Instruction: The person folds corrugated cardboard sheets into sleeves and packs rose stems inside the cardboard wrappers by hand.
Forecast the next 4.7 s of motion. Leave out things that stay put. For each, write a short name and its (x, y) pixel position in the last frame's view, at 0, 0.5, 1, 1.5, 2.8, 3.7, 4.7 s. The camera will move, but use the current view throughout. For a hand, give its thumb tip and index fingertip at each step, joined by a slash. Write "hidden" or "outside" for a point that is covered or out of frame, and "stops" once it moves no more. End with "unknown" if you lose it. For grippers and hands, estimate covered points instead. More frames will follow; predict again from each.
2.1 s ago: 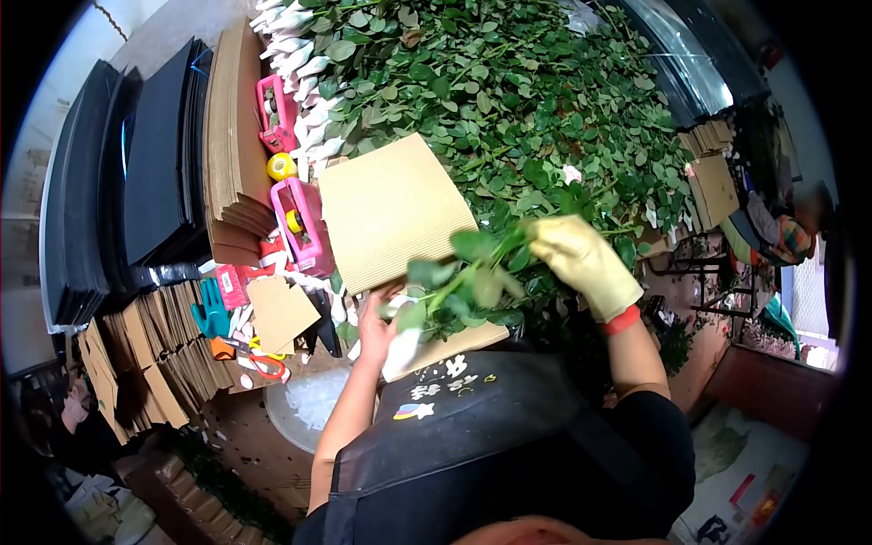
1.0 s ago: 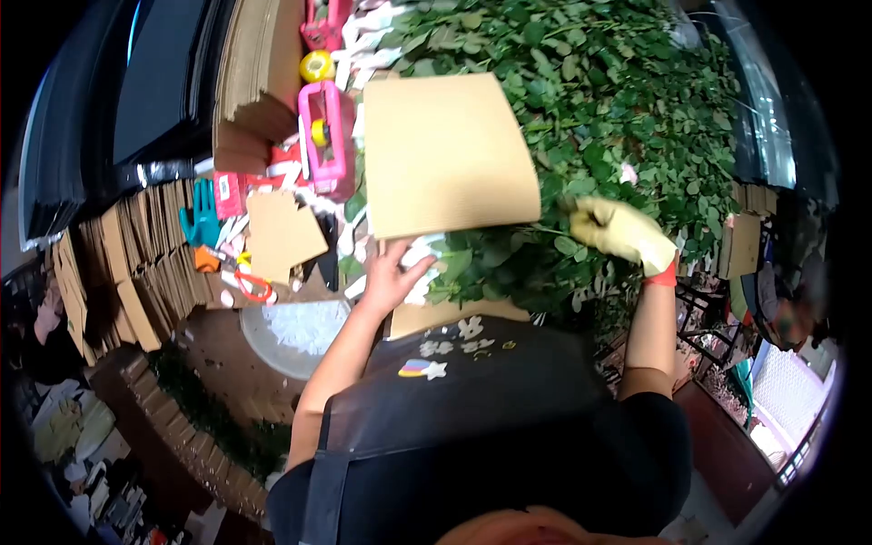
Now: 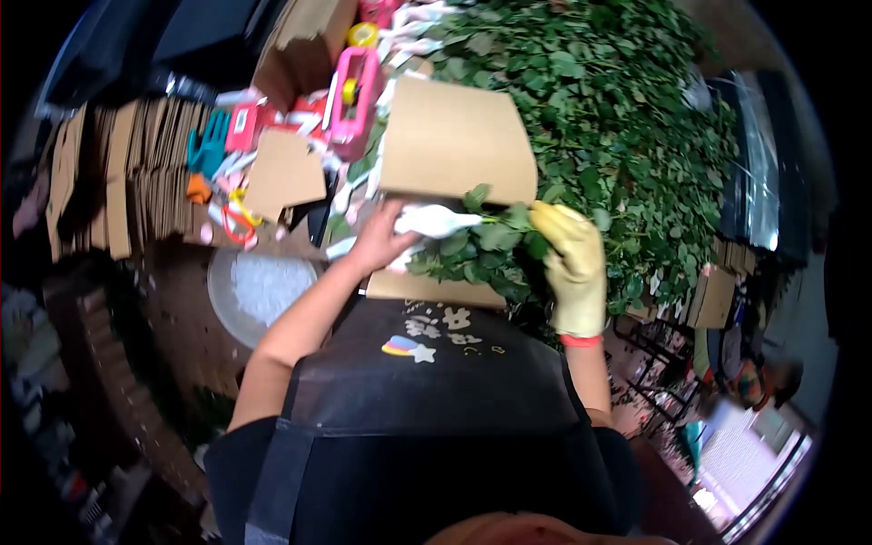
leafy pink rose stem: (534, 222) (502, 228) (502, 210) (505, 210) (503, 205) (491, 224) (491, 224)
white mesh bud sleeve: (436, 221) (429, 210) (419, 201) (417, 202) hidden hidden hidden
white mesh bud sleeve: hidden hidden hidden hidden (406, 226) (358, 286) hidden
left hand: (418, 234)/(410, 204) (424, 228)/(413, 197) (416, 214)/(400, 202) (412, 206)/(404, 212) (407, 226)/(393, 228) (381, 244)/(366, 253) (345, 264)/(345, 247)
right hand: (558, 238)/(539, 217) (458, 241)/(467, 217) (444, 210)/(465, 218) (445, 212)/(459, 214) (434, 227)/(457, 210) (433, 255)/(442, 247) (429, 263)/(436, 260)

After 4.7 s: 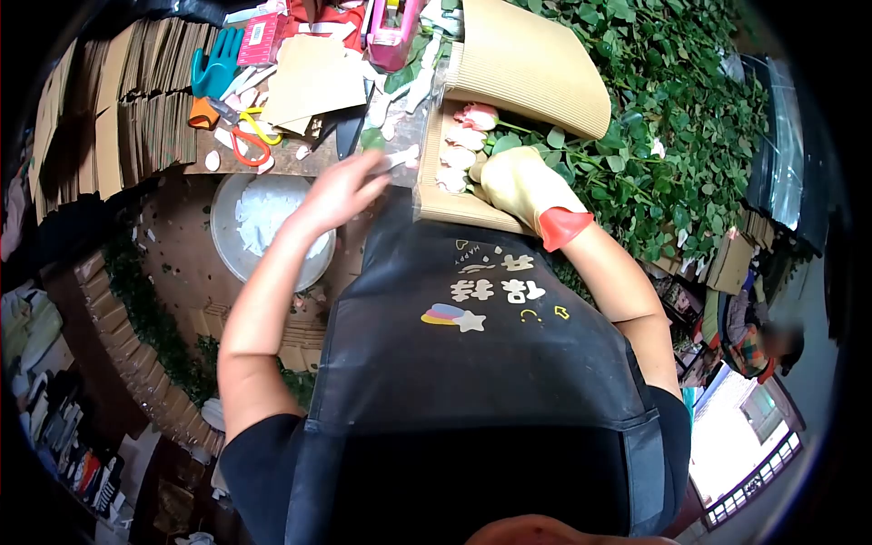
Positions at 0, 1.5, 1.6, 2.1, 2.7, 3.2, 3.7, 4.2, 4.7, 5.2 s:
large corrugated cardboard sheet: (520, 101) (520, 101) (520, 101) (520, 101) (520, 101) (520, 101) (520, 101) (523, 101) (503, 184) (505, 177)
left hand: (386, 181)/(383, 163) (464, 175)/(456, 123) (462, 172)/(455, 129) (465, 159)/(453, 133) (468, 143)/(446, 118) (463, 136)/(447, 125) (459, 136)/(445, 122) (453, 133)/(442, 120) (412, 134)/(401, 130) (490, 189)/(518, 148)
right hand: (485, 182)/(491, 181) (489, 154)/(496, 154) (487, 155)/(493, 154) (488, 135)/(503, 131) (485, 137)/(488, 130) (483, 124)/(490, 124) (478, 133)/(475, 118) (631, 103)/(621, 87) (517, 184)/(516, 147) (499, 244)/(491, 200)

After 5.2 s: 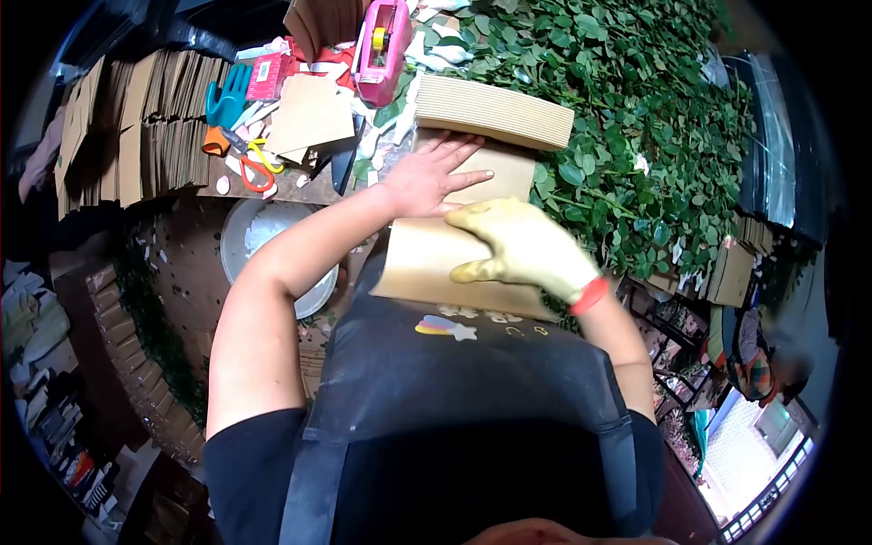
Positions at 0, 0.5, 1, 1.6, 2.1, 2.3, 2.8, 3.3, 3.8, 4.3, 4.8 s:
large corrugated cardboard sheet: (477, 198) (478, 162) stops
small flat cardboard piece: (312, 113) (305, 113) (462, 178) (446, 168) stops
leafy rose stem with white bud sleeve: hidden hidden hidden hidden (569, 95) (570, 103) (594, 38) (534, 225) stops
left hand: (468, 210)/(492, 171) (465, 188)/(493, 175) (472, 198)/(489, 163) (435, 190)/(439, 185) (436, 191)/(443, 182) (434, 192)/(442, 182) (430, 192)/(437, 182) (439, 212)/(445, 187) (442, 216)/(449, 192) (440, 210)/(450, 195) (438, 212)/(450, 186)
right hand: (467, 256)/(460, 217) (318, 128)/(317, 112) (462, 196)/(467, 198) (461, 187)/(480, 196) (582, 96)/(576, 92) (576, 113)/(572, 98) (603, 42)/(599, 24) (585, 237)/(579, 212) (623, 105)/(615, 93) (683, 189)/(692, 175) (625, 66)/(616, 43)

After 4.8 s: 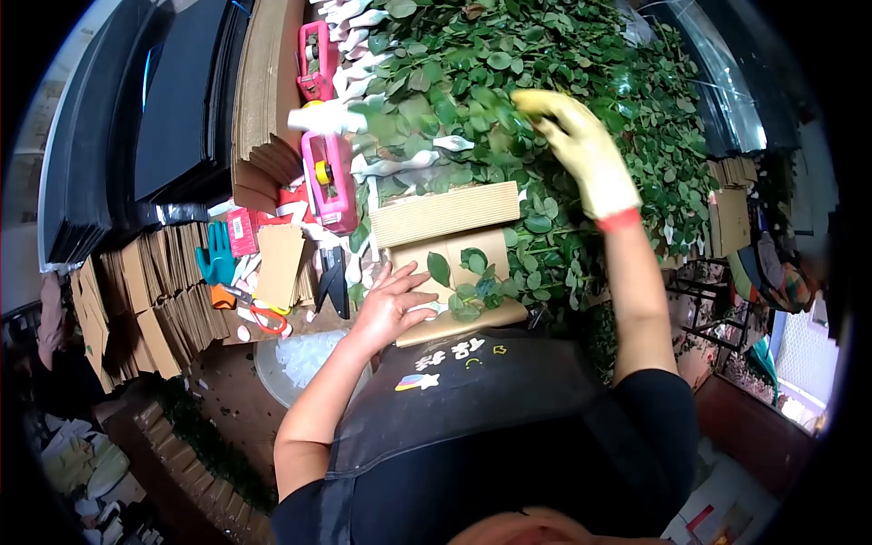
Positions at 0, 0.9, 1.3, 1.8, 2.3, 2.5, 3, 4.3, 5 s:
leafy rose stem with white bud sleeve: (484, 116) (519, 273) (519, 273) (519, 273) (519, 273) (519, 273) hidden hidden hidden
leafy rose stem with white bud sleeve: hidden hidden hidden (483, 56) (512, 94) (536, 86) (568, 234) hidden hidden
leafy rose stem with white bud sleeve: hidden hidden hidden hidden hidden hidden hidden (486, 111) (505, 82)
right hand: (542, 123)/(525, 103) (515, 213)/(513, 189) (632, 224)/(634, 215) (494, 56)/(492, 57) (531, 101)/(528, 98) (565, 94)/(543, 74) (604, 236)/(589, 232) (505, 128)/(498, 119) (529, 84)/(513, 72)

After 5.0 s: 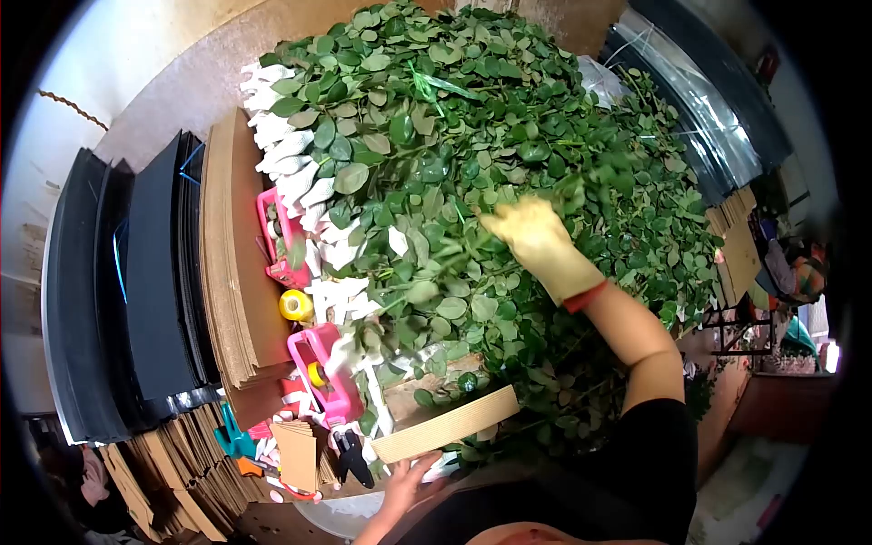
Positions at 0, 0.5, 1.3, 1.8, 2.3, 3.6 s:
rose bundle with green tie: (429, 98) (418, 116) (473, 220) stops
left hand: (441, 480)/(439, 455) (443, 482)/(437, 456) (447, 480)/(439, 455) (446, 479)/(438, 455) (445, 469)/(440, 460) (439, 461)/(414, 437)
right hand: (511, 233)/(491, 223) (441, 147)/(405, 93) (484, 255)/(475, 240) (518, 324)/(497, 298) (506, 255)/(501, 239) (616, 403)/(597, 401)

